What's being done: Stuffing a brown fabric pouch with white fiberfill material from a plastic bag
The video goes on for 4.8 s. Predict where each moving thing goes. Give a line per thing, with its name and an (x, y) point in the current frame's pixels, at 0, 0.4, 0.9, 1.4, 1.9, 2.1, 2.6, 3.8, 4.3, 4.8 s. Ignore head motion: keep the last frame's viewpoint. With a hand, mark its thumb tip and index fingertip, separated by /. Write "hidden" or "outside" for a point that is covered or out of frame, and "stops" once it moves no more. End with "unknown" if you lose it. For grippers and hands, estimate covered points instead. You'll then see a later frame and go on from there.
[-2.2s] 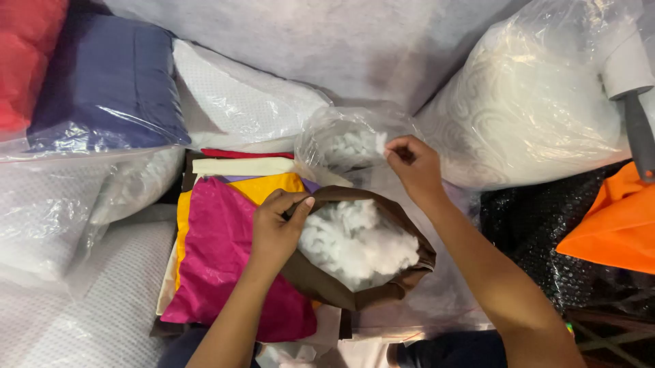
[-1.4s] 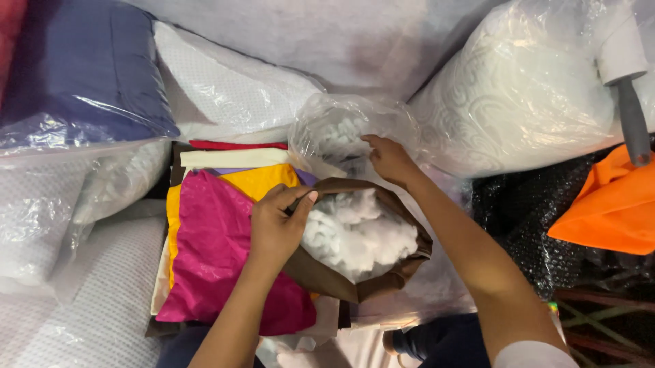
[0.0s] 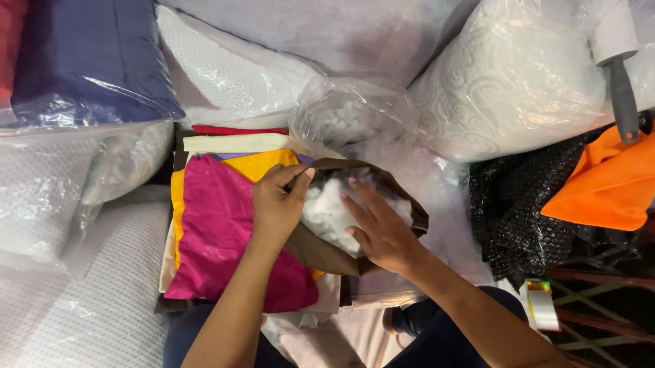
brown fabric pouch: (353, 217) (352, 213) (351, 205) (350, 209) (359, 200) (354, 204) (354, 219) (345, 216) (356, 211) (356, 209)
left hand: (309, 170)/(312, 168) (301, 173)/(303, 167) (308, 208)/(287, 167) (306, 208)/(275, 161) (395, 276)/(378, 229) (388, 278)/(387, 232) (282, 190)/(283, 196) (300, 187)/(291, 180) (299, 186)/(300, 179) (302, 186)/(302, 180)
right hand: (352, 218)/(345, 191) (342, 237)/(331, 207) (350, 219)/(346, 194) (422, 208)/(421, 203) (436, 198)/(428, 199) (427, 207)/(423, 212) (446, 197)/(459, 192) (396, 196)/(403, 176) (346, 127)/(342, 105) (358, 98)/(364, 112)

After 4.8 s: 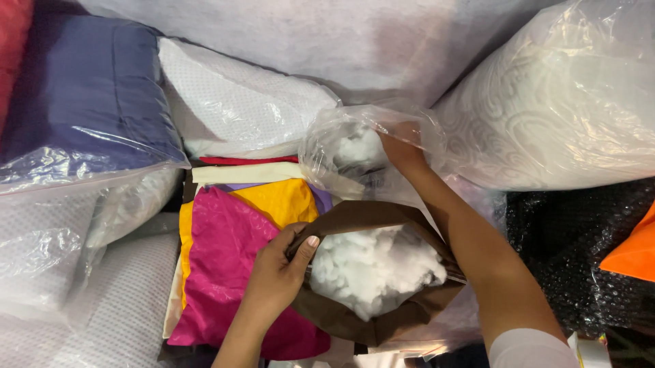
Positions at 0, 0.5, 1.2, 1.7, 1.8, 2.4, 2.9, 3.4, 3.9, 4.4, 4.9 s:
brown fabric pouch: (372, 272) (377, 273) (362, 260) (364, 262) (363, 263) (368, 265) (373, 266) (371, 261) stops
clump of white fiberfill: hidden hidden hidden hidden hidden hidden (355, 151) (356, 157) (392, 257) hidden hidden
left hand: (313, 244)/(313, 234) (318, 233)/(318, 226) (293, 219)/(302, 221) (283, 217)/(298, 222) (279, 216)/(295, 220) (288, 222)/(300, 221) (302, 227)/(307, 221) (302, 220)/(312, 217) (295, 219)/(306, 214) stops
right hand: (379, 127)/(385, 141) (404, 158)/(396, 145) (411, 266)/(416, 233) (376, 274)/(366, 250) (371, 289)/(357, 274) (361, 305)/(351, 276) (392, 176)/(386, 160) (376, 159)/(373, 139) (418, 289)/(427, 264) (405, 248)/(405, 223) (388, 252)/(372, 227)

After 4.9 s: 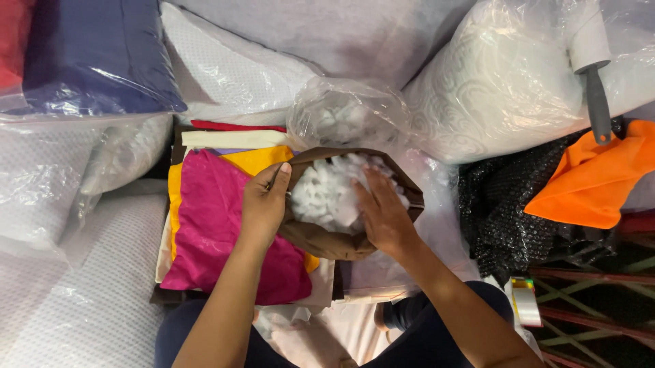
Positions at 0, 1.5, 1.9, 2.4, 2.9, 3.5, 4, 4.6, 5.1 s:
brown fabric pouch: (348, 204) (348, 199) (340, 206) (341, 200) (347, 215) (345, 210) (351, 212) (360, 212) (342, 217)
left hand: (285, 168)/(293, 166) (272, 178)/(267, 163) (260, 183)/(254, 168) (263, 186)/(266, 174) (249, 193)/(252, 185) (368, 247)/(363, 222) (363, 235)/(366, 210) (307, 199)/(282, 165) (289, 210)/(276, 188)
right hand: (365, 204)/(353, 178) (434, 200)/(429, 197) (421, 216)/(426, 199) (401, 198)/(404, 193) (428, 216)/(430, 200) (438, 200)/(434, 201) (425, 207)/(425, 205) (434, 203)/(436, 202) (429, 177)/(417, 175)

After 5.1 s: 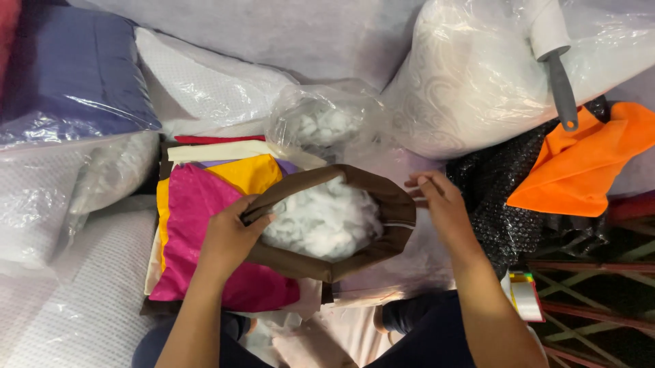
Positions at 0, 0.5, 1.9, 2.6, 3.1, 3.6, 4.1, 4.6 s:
brown fabric pouch: (330, 223) (327, 219) (323, 213) (324, 214) (324, 215) (330, 210) (339, 220) (337, 212)
clump of white fiberfill: hidden hidden (393, 178) (364, 191) hidden hidden hidden hidden
left hand: (275, 220)/(262, 199) (274, 216)/(267, 198) (275, 198)/(267, 191) (263, 189)/(266, 186) (262, 188)/(258, 182) (381, 241)/(375, 217) (323, 213)/(325, 198) (236, 193)/(238, 191)
right hand: (415, 176)/(404, 175) (318, 136)/(305, 125) (418, 202)/(417, 200) (353, 222)/(339, 203) (386, 215)/(391, 214) (411, 212)/(420, 207) (395, 211)/(401, 201) (429, 191)/(429, 186)

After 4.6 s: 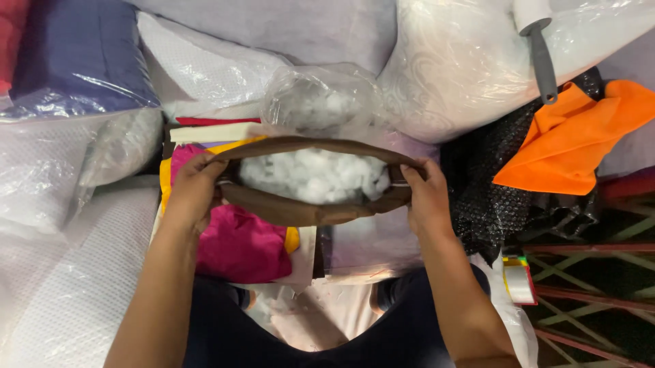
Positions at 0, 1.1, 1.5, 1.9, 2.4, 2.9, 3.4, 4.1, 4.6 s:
brown fabric pouch: (315, 181) (331, 179) (320, 183) (315, 196) (320, 200) (320, 203) (312, 196) (309, 188) (311, 193)
left hand: (222, 161)/(224, 160) (235, 149)/(242, 158) (231, 170)/(238, 176) (233, 188)/(236, 196) (252, 179)/(255, 183) (262, 168)/(267, 183) (258, 159)/(266, 163) (262, 157)/(270, 166) (260, 157)/(268, 169)
right hand: (403, 163)/(403, 159) (434, 150)/(426, 154) (406, 169)/(399, 172) (396, 184)/(387, 196) (398, 178)/(393, 194) (301, 237)/(295, 204) (335, 195)/(325, 176) (326, 111)/(332, 115) (331, 129)/(330, 118)

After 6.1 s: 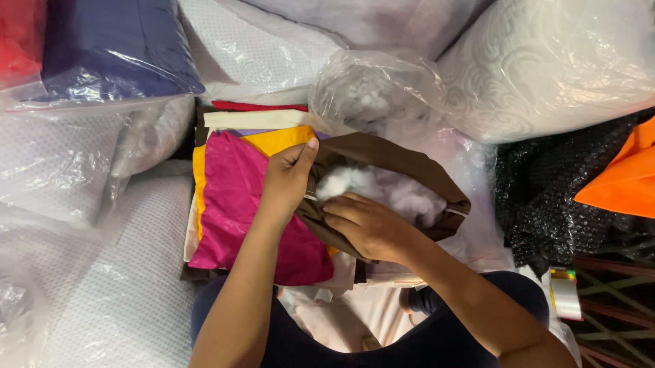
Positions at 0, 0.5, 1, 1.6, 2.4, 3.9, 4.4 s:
left hand: (310, 143)/(324, 158) (315, 147)/(327, 163) (315, 147)/(325, 152) (327, 153)/(332, 153) (334, 166)/(340, 164) (324, 152)/(332, 151) (324, 157)/(331, 158)
right hand: (328, 226)/(322, 214) (334, 208)/(321, 200) (336, 210)/(324, 203) (337, 211)/(325, 209) (388, 123)/(377, 104) (355, 194)/(347, 181) (351, 203)/(333, 187)

